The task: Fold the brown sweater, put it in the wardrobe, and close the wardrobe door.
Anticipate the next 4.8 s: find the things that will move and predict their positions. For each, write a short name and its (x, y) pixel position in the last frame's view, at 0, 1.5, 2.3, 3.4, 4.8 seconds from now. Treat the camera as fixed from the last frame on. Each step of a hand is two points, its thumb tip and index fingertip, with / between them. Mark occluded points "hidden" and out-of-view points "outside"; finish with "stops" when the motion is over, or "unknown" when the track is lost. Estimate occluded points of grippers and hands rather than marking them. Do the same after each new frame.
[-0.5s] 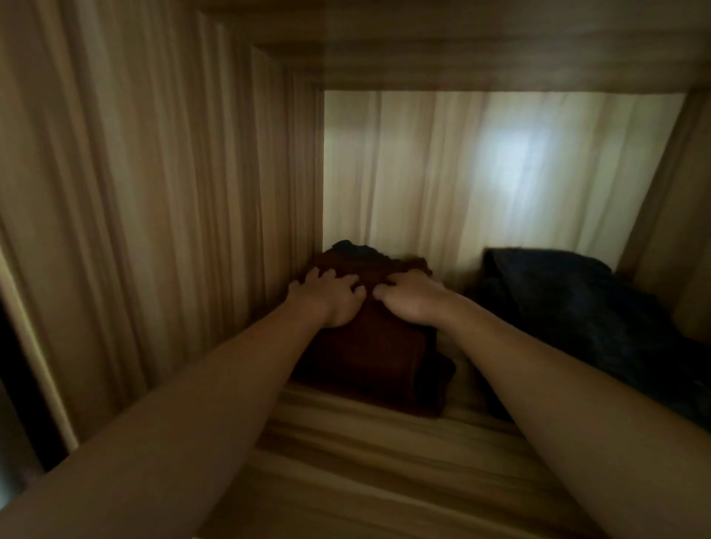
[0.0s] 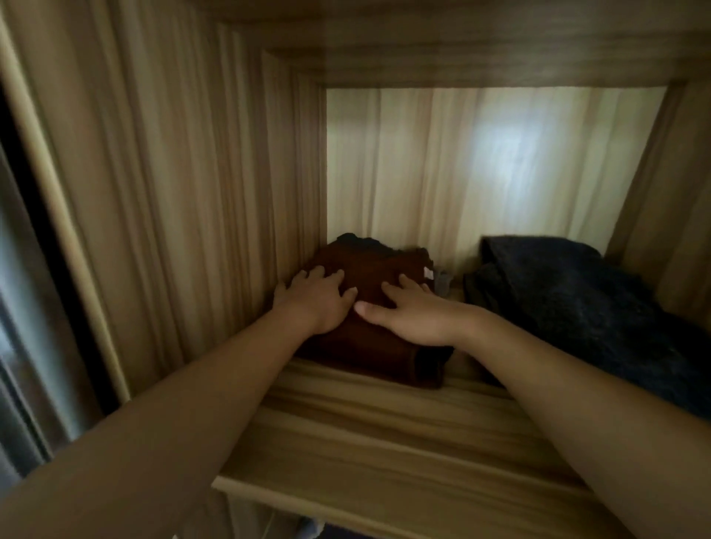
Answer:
white sliding wardrobe door: (28, 345) (84, 258) (126, 282) (374, 365) (545, 414)
left hand: (355, 287)/(339, 268) outside/(33, 468) outside/(175, 508) outside outside
right hand: (356, 305)/(382, 282) (181, 450)/(137, 329) (37, 224)/(66, 135) unknown

